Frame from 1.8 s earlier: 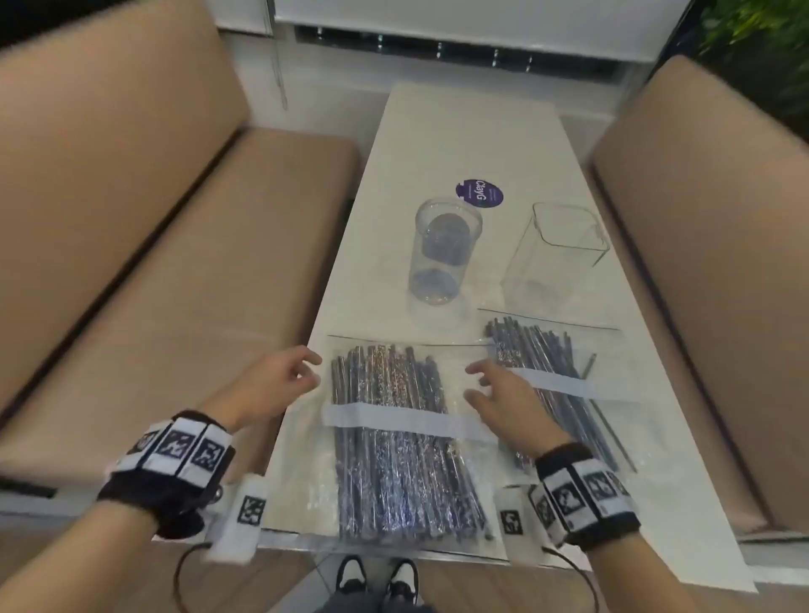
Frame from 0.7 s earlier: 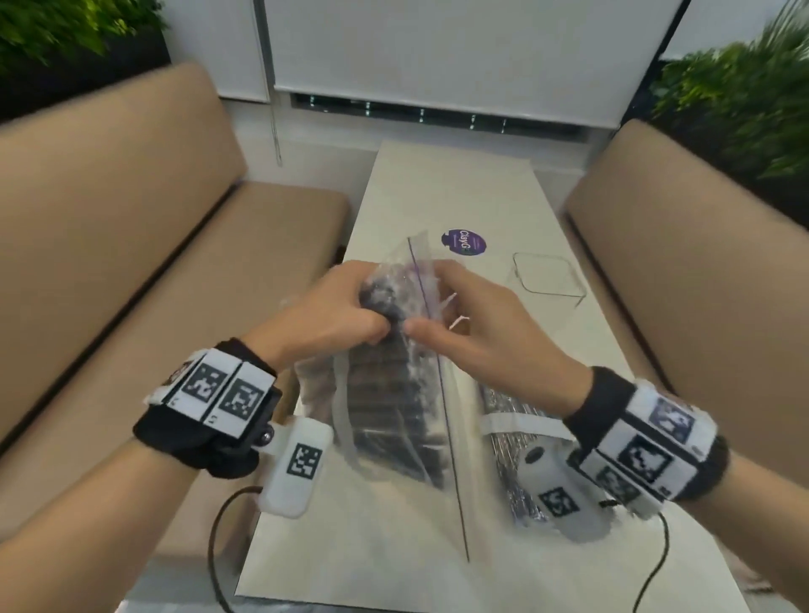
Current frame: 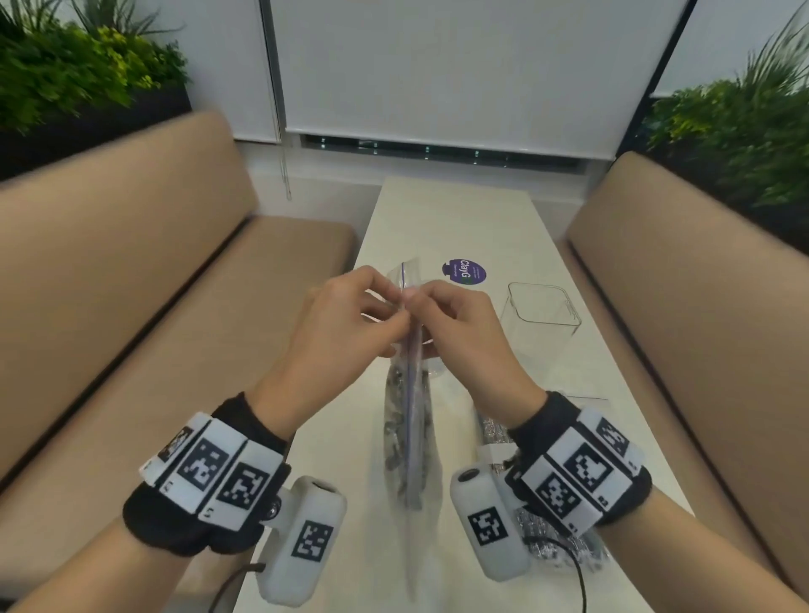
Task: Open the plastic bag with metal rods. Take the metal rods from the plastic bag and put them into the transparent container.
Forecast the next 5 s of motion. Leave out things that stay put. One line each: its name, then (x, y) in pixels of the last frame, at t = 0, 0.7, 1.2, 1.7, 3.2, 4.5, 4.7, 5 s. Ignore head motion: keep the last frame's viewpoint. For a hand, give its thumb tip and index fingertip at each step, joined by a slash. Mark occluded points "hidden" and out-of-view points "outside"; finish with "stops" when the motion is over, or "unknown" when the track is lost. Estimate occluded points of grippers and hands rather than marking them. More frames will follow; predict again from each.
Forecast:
clear zip bag of thick rods: (410, 423) (406, 418) (397, 431) (384, 431) (415, 424) (424, 415) (419, 434) (427, 400)
left hand: (407, 309)/(405, 307) (421, 298)/(436, 285) (419, 283)/(422, 309) (410, 336)/(406, 320) (379, 416)/(381, 346) (416, 450)/(399, 348) (418, 471)/(404, 350) (417, 449)/(401, 310)
right hand: (405, 290)/(395, 320) (419, 291)/(412, 296) (411, 315)/(398, 312) (405, 308)/(409, 317) (491, 413)/(469, 399) (440, 356)/(431, 353) (439, 380)/(424, 385) (424, 339)/(409, 359)

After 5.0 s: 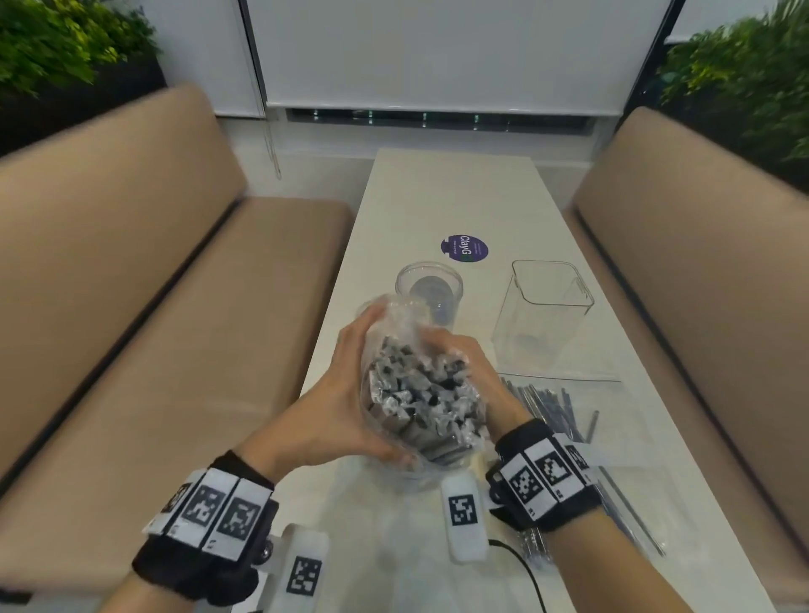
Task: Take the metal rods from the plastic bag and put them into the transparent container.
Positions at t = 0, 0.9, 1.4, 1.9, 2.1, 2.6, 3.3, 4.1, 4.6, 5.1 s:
clear zip bag of thick rods: (421, 404) (412, 403) (444, 387) (446, 380) (447, 379) (448, 383) (440, 392) (442, 392) stops
bunch of thick dark rods: hidden (462, 337) (536, 240) (632, 166) (575, 258) (555, 256) (555, 256) (555, 256) (555, 256) hidden
bunch of thick dark rods: hidden hidden hidden hidden hidden hidden (489, 319) (533, 269) (598, 227) (543, 289)
left hand: (411, 460)/(388, 302) (403, 399)/(395, 360) (445, 360)/(434, 328) (439, 364)/(428, 333) (439, 366)/(429, 339) (436, 367)/(427, 339) (431, 368)/(425, 341) stops
right hand: (417, 333)/(402, 354) (445, 323)/(451, 309) (530, 208)/(532, 209) (639, 143)/(651, 138) (578, 234)/(590, 230) (597, 217)/(615, 204) (475, 293)/(478, 285) (536, 218)/(524, 220) (606, 176)/(618, 169) (528, 252)/(562, 239)

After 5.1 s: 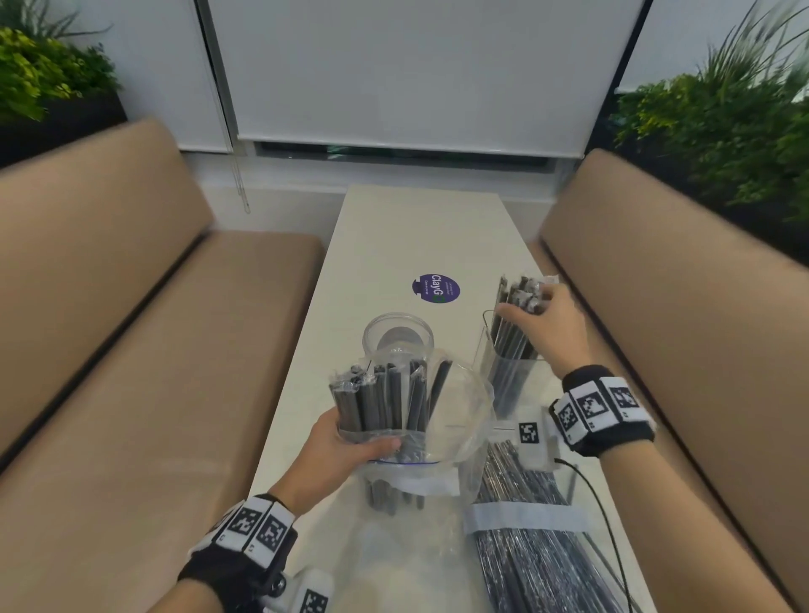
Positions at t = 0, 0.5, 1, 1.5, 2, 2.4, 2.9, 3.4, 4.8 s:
clear zip bag of thick rods: (417, 458) (406, 473) (409, 475) (416, 470) (402, 496) (399, 498) (416, 474) (416, 478) (405, 513)
bunch of thick dark rods: hidden hidden (414, 403) (506, 338) (427, 393) (432, 389) (616, 208) (562, 294) (540, 343)
bunch of thick dark rods: hidden hidden (365, 421) (369, 418) (394, 422) (397, 424) (371, 423) (366, 422) (689, 182)
left hand: (396, 440)/(392, 408) (400, 449)/(404, 411) (404, 451)/(407, 417) (406, 445)/(398, 420) (417, 457)/(412, 431) (414, 462)/(413, 428) (401, 456)/(401, 431) (398, 457)/(398, 431) (406, 465)/(396, 431)
right hand: (499, 306)/(532, 291) (371, 421)/(388, 370) (387, 400)/(389, 375) (494, 266)/(498, 263) (392, 361)/(400, 355) (399, 367)/(402, 347) (601, 175)/(640, 144) (554, 270)/(570, 264) (695, 107)/(718, 132)

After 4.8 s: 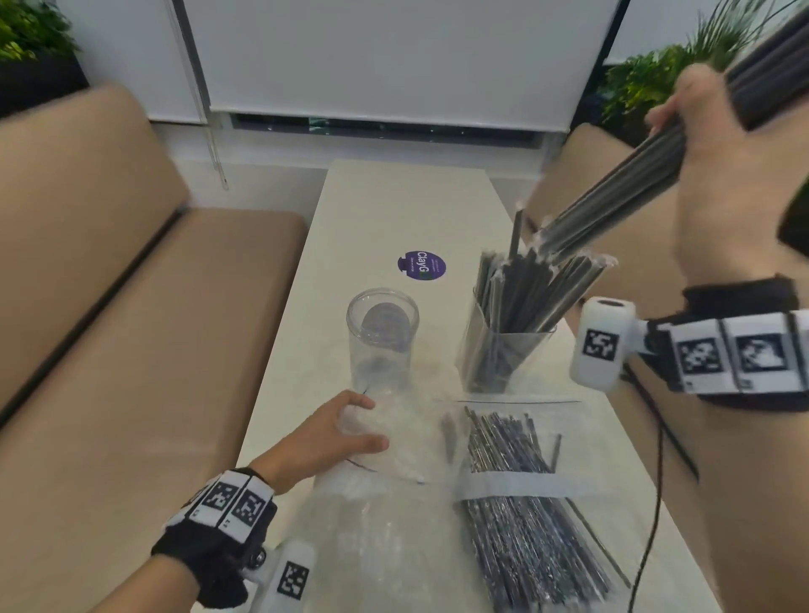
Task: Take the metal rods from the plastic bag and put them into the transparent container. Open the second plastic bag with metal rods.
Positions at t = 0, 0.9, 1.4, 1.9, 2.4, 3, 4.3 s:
clear zip bag of thick rods: (392, 487) (382, 492) (382, 492) (382, 492) (382, 492) (382, 492) (558, 470)
clear zip bag of thin rods: (525, 499) (525, 499) (525, 499) (525, 499) (525, 499) (569, 519) (247, 416)
bunch of thick dark rods: (676, 145) (509, 322) stops

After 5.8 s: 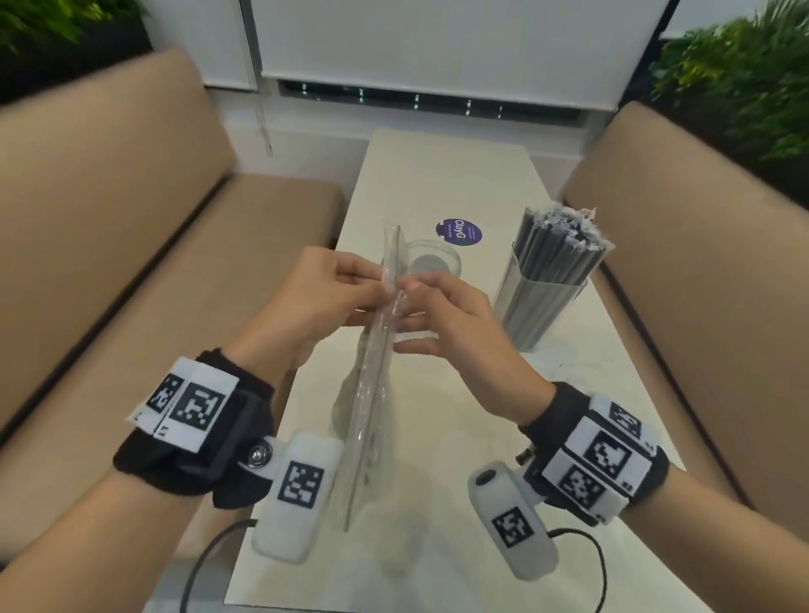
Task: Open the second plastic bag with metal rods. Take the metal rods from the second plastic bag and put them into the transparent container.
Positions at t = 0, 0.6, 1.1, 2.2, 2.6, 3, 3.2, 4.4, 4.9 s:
clear zip bag of thin rods: (370, 386) (373, 405) (398, 399) (415, 369) (424, 367) (441, 369) (426, 383) (386, 382) (382, 381)
bunch of thin dark rods: hidden hidden hidden hidden hidden hidden hidden (426, 313) (503, 162)
left hand: (392, 293)/(393, 285) (397, 294)/(403, 303) (387, 308)/(414, 314) (399, 415)/(351, 296) (395, 418)/(367, 282) (418, 415)/(418, 367) (413, 429)/(416, 325) (399, 381)/(370, 325) (384, 371)/(361, 319)
right hand: (407, 288)/(394, 288) (415, 296)/(411, 299) (419, 286)/(437, 287) (461, 348)/(450, 332) (476, 419)/(444, 376) (501, 350)/(481, 308) (467, 354)/(457, 327) (415, 295)/(414, 287) (527, 97)/(513, 107)

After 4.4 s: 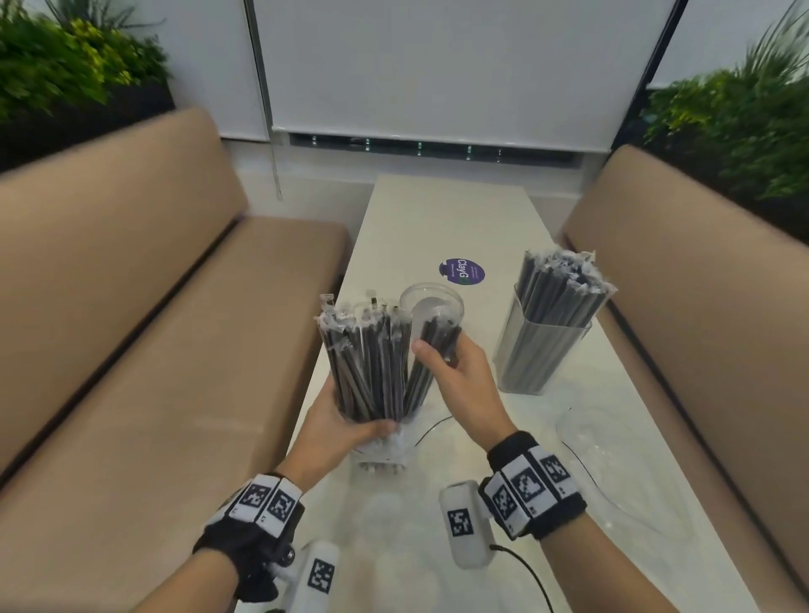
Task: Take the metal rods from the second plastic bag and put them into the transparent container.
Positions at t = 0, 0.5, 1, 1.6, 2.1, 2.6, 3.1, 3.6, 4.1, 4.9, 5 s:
clear zip bag of thin rods: (389, 430) (386, 423) (384, 416) (385, 430) (400, 417) (406, 414) (405, 413) (410, 411) (410, 415) stops
bunch of thin dark rods: (427, 364) (501, 209) (447, 286) (421, 242) stops
bunch of thin dark rods: hidden hidden hidden (381, 357) (423, 332) (428, 332) (482, 259) (465, 225) (447, 282) (445, 238) (447, 262)
left hand: (402, 431)/(372, 371) (386, 419)/(363, 365) (389, 426)/(361, 372) (387, 423)/(367, 368) (397, 420)/(379, 377) (399, 416)/(383, 358) (397, 416)/(379, 387) (398, 422)/(382, 387) (396, 429)/(382, 393) stops
right hand: (417, 342)/(416, 334) (521, 155)/(508, 163) (439, 265)/(443, 268) (353, 351)/(371, 301) (407, 292)/(406, 305) (407, 298)/(408, 296) (480, 201)/(482, 204) (467, 165)/(470, 165) (432, 251)/(442, 254) (441, 187)/(454, 189) (444, 204)/(457, 206)

